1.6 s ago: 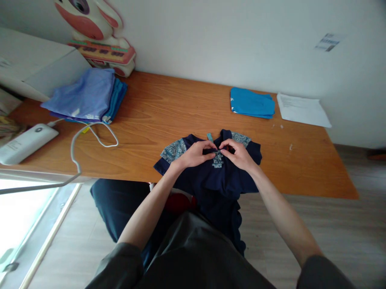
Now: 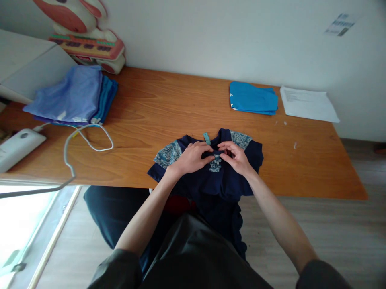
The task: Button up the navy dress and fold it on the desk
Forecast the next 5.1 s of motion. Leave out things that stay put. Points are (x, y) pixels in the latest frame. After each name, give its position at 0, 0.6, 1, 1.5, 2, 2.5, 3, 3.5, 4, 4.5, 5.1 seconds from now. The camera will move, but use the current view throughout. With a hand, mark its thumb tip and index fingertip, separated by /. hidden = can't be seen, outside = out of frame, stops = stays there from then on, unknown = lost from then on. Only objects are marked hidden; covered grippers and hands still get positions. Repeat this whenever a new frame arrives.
navy dress with patterned shoulders: (213, 181) (213, 184) (213, 185) (210, 185) (209, 182) (209, 161) (204, 162) (208, 162) (208, 174) (210, 171) (208, 171)
left hand: (214, 157)/(215, 152) (210, 160)/(209, 154) (207, 165)/(208, 160) (198, 168)/(202, 159) (176, 178)/(173, 160) (166, 125)/(170, 113) (165, 199)/(164, 190) (182, 200)/(182, 197) (180, 225)/(175, 212) (187, 226)/(189, 221) (189, 205)/(173, 191)
right hand: (220, 154)/(218, 146) (220, 161)/(218, 159) (218, 164)/(216, 160) (219, 163)/(219, 164) (230, 167)/(229, 155) (218, 133)/(223, 119) (238, 192)/(240, 178) (235, 202)/(237, 195) (252, 214)/(247, 209) (237, 218)/(244, 207) (252, 222)/(251, 215)

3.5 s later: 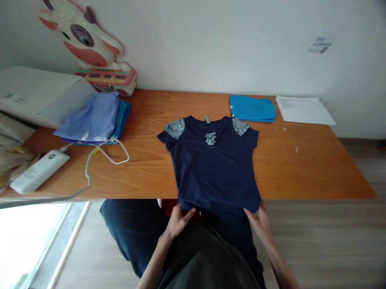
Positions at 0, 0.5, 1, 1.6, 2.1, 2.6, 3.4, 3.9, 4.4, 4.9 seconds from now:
navy dress with patterned shoulders: (215, 170) (216, 183) (218, 179) (216, 179) (217, 179) (216, 216) (219, 229) (216, 216) (211, 160) (212, 152)
left hand: (194, 209)/(193, 207) (195, 235)/(188, 222) (200, 237)/(202, 231) (199, 215)/(182, 202) (194, 215)/(191, 209) outside/(157, 273) outside/(141, 272) unknown
right hand: (245, 209)/(246, 201) (263, 220)/(257, 215) (248, 225)/(254, 213) (264, 228)/(262, 222) (259, 224)/(262, 220) (284, 235)/(289, 222) (313, 278)/(290, 241) (314, 265)/(298, 239) (244, 129)/(251, 136) (244, 127)/(246, 128)

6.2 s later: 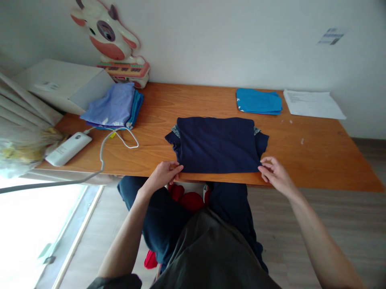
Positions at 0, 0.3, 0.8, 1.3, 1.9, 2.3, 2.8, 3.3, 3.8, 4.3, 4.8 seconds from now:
left hand: (184, 166)/(179, 174) (182, 167)/(178, 176) (179, 174)/(176, 179) (182, 173)/(176, 184) (184, 172)/(176, 185) (183, 174)/(179, 183) (183, 176)/(181, 181) (184, 175)/(183, 180) (184, 177)/(183, 181) (182, 176)/(182, 179) (184, 173)/(184, 176)
right hand: (259, 166)/(261, 163) (262, 173)/(257, 167) (264, 180)/(259, 179) (250, 130)/(253, 138) (252, 124)/(254, 125) (252, 121)/(253, 120) (257, 131)/(258, 130) (259, 166)/(262, 167) (261, 172)/(265, 179) (261, 175)/(263, 179) (263, 172)/(266, 175)

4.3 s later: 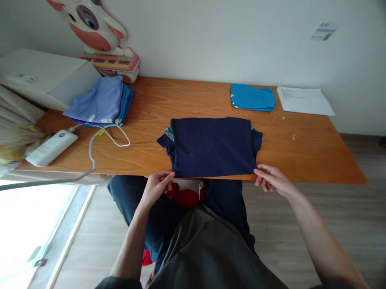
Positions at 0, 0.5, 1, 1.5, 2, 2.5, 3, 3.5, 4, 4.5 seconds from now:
navy dress with patterned shoulders: (212, 147) (212, 147) (213, 148) (213, 147) (212, 150) (211, 148) (206, 138) (201, 143) stops
left hand: (175, 173)/(175, 177) (176, 171)/(177, 173) (179, 172)/(178, 178) (175, 168)/(170, 177) (174, 169)/(165, 176) (207, 150)/(201, 134) (198, 144)/(193, 128) (186, 143)/(183, 130) (177, 151)/(170, 136) (168, 167)/(158, 152)
right hand: (254, 171)/(256, 174) (255, 168)/(258, 171) (256, 167)/(257, 172) (257, 167)/(259, 172) (253, 173)/(258, 173) (218, 146)/(223, 132) (214, 142)/(220, 127) (193, 142)/(193, 128) (193, 144)/(193, 130) (193, 148)/(195, 133)

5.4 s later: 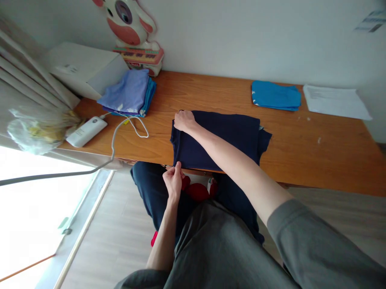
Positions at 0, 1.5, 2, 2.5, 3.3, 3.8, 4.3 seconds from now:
navy dress with patterned shoulders: (218, 140) (228, 146) (225, 145) (239, 143) stops
right hand: (174, 123)/(178, 120) (213, 94)/(207, 104) (225, 99)/(221, 105) unknown

